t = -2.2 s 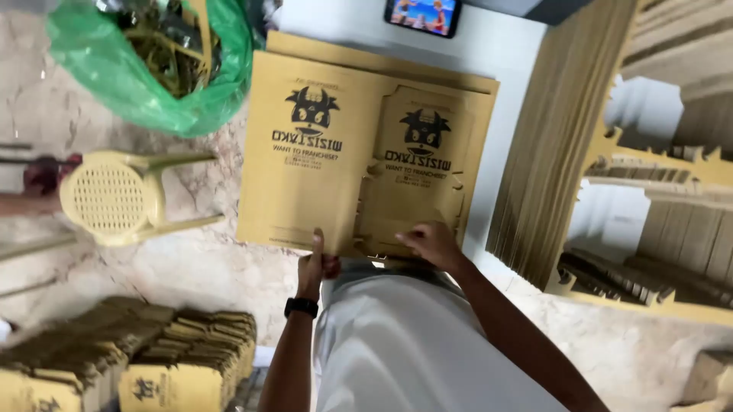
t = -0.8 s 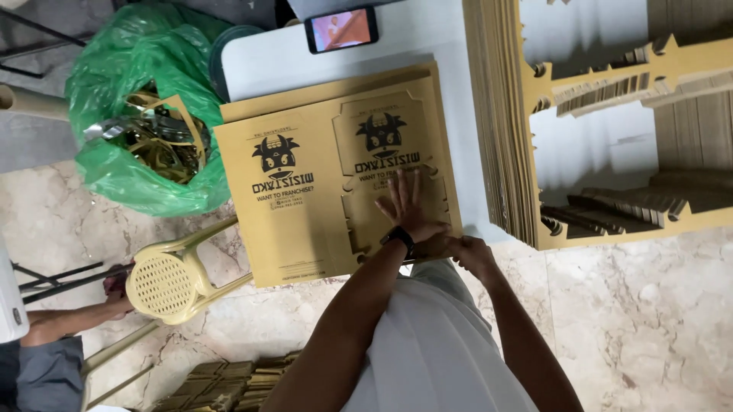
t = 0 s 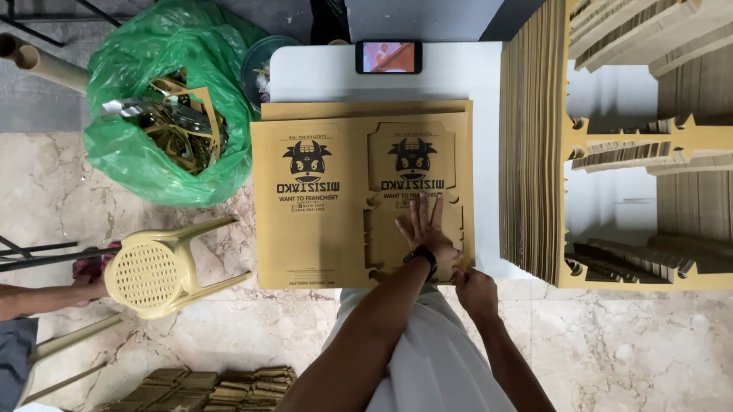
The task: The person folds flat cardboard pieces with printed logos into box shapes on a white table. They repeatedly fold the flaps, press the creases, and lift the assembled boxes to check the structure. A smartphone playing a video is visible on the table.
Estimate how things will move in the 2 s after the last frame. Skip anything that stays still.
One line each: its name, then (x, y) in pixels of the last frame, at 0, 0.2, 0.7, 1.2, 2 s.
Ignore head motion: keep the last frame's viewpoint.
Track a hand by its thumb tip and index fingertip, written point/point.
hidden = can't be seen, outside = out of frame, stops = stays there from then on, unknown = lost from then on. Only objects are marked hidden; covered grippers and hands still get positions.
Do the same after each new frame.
left hand: (462, 252)/(437, 196) (455, 251)/(439, 196) (448, 271)/(449, 206) (440, 263)/(449, 207) (445, 287)/(435, 288)
right hand: (456, 270)/(463, 283) (454, 271)/(463, 285) (457, 267)/(459, 283) (457, 267)/(462, 284) (505, 274)/(472, 284)

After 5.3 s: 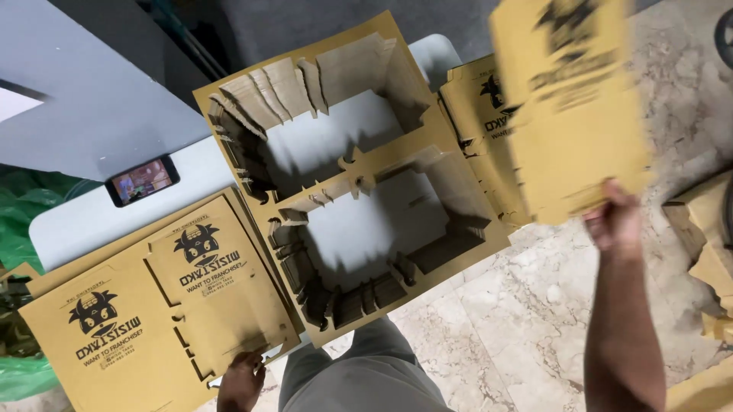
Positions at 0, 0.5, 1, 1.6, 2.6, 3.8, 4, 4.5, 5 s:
bundle of die-cut printed cardboard sheets: (160, 320) (173, 313) (147, 336) (160, 321) (151, 322) (149, 319) (146, 318) (148, 318) (137, 317)
cardboard box blanks with black logo: (570, 97) (517, 134) hidden hidden hidden hidden hidden hidden hidden
left hand: (263, 365)/(267, 344) (270, 359)/(265, 362) (202, 384)/(193, 367) (60, 346)/(54, 342) (59, 347)/(40, 341) (112, 296)/(47, 292) (108, 294)/(46, 294) (104, 293)/(44, 295) (100, 294)/(41, 293)

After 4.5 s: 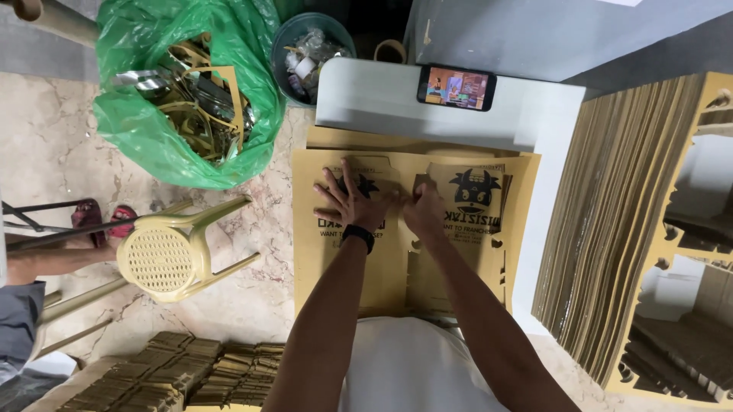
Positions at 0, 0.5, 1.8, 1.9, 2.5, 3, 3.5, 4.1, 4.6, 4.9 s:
bundle of die-cut printed cardboard sheets: (409, 237) (410, 235) (409, 237) (408, 235) (409, 231) (401, 230) (401, 246) (389, 237) (399, 240) (392, 237)
left hand: (393, 194)/(342, 160) (391, 193)/(342, 158) (392, 244)/(373, 183) (396, 259)/(384, 194) (401, 259)/(387, 196) (402, 257)/(387, 196) (401, 257)/(383, 202) (348, 222)/(345, 201) (306, 189)/(303, 175) (299, 185)/(292, 181)
right hand: (407, 197)/(417, 196) (405, 179)/(423, 179) (388, 200)/(408, 171) (391, 201)/(399, 182) (414, 190)/(401, 206) (418, 194)/(411, 214) (425, 231)/(407, 272) (400, 202)/(396, 204) (403, 191)/(419, 187) (394, 192)/(417, 182)

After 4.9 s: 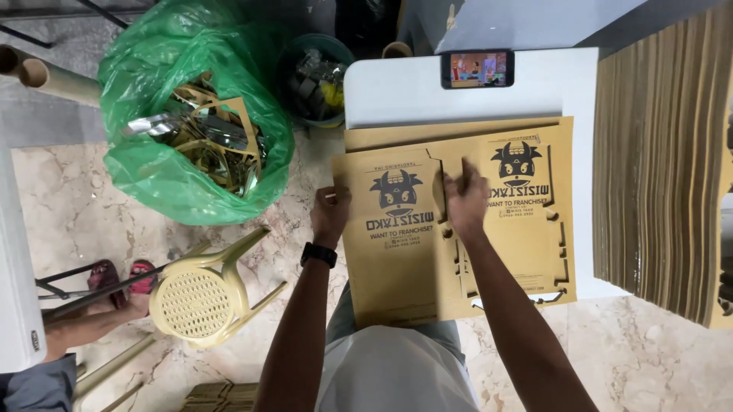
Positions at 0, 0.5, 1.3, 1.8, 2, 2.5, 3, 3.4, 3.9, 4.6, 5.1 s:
bundle of die-cut printed cardboard sheets: (454, 225) (456, 228) (458, 214) (456, 209) (457, 208) (456, 212) (461, 210) (458, 217) (459, 207) (466, 209) (465, 209)
left hand: (350, 192)/(339, 192) (358, 194)/(346, 199) (360, 164)/(356, 159) (361, 166)/(365, 156) (361, 163)/(362, 155) (358, 168)/(362, 157) (362, 171)/(363, 162) (354, 187)/(349, 181) (358, 180)/(338, 178) (340, 179)/(347, 160) (352, 171)/(354, 170)
right hand: (447, 180)/(466, 167) (365, 204)/(372, 215) (367, 166)/(369, 196) (372, 171)/(374, 186) (371, 169)/(376, 183) (368, 166)/(374, 181) (370, 166)/(374, 183) (357, 177)/(356, 187) (357, 170)/(371, 188) (366, 170)/(362, 173) (362, 166)/(362, 183)

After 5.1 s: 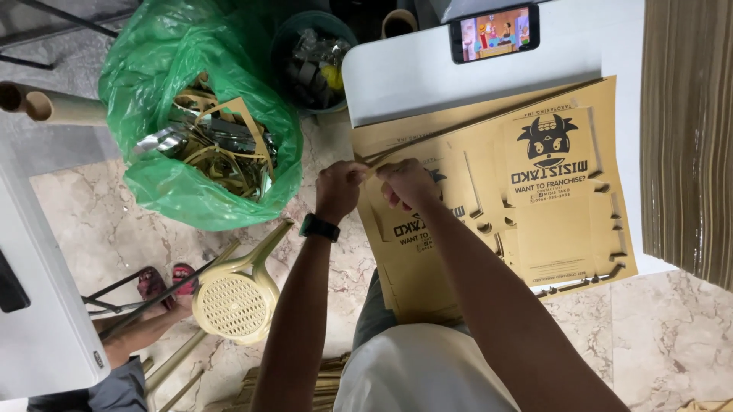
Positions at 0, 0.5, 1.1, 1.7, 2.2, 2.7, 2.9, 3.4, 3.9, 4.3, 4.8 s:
left hand: (364, 173)/(366, 171) (373, 180)/(373, 183) (361, 180)/(362, 168) (375, 180)/(359, 171) (375, 179)/(355, 168) (366, 182)/(356, 167) (373, 184)/(360, 157) (372, 179)/(363, 172) (375, 181)/(365, 162) (371, 172)/(371, 164) (375, 191)/(351, 183)
right hand: (373, 170)/(376, 187) (381, 177)/(389, 197) (373, 188)/(381, 191) (368, 178)/(378, 192) (373, 189)/(379, 188) (369, 175)/(378, 192) (371, 174)/(377, 192) (377, 185)/(384, 193) (377, 168)/(382, 190) (377, 167)/(380, 185) (378, 170)/(386, 185)

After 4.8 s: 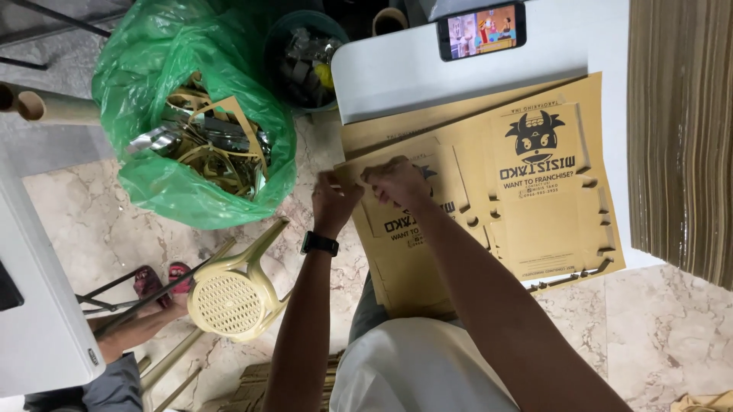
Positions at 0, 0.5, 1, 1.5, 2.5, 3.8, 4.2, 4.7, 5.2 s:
bundle of die-cut printed cardboard sheets: (478, 200) (480, 199) (474, 207) (475, 208) (462, 198) (475, 215) (473, 218) (471, 219) (484, 214)
left hand: (364, 186)/(341, 178) (368, 185)/(353, 183) (381, 189)/(362, 187) (368, 201)/(369, 196) (351, 202)/(351, 216) (369, 254)/(357, 258) (370, 258)/(356, 258) (382, 263)/(364, 265) (369, 263)/(361, 267)
right hand: (368, 166)/(375, 180) (369, 173)/(380, 183) (367, 177)/(383, 196) (381, 233)/(395, 245) (370, 229)/(388, 240) (379, 267)/(399, 274) (377, 267)/(392, 272) (370, 264)/(391, 273) (381, 266)/(400, 273)

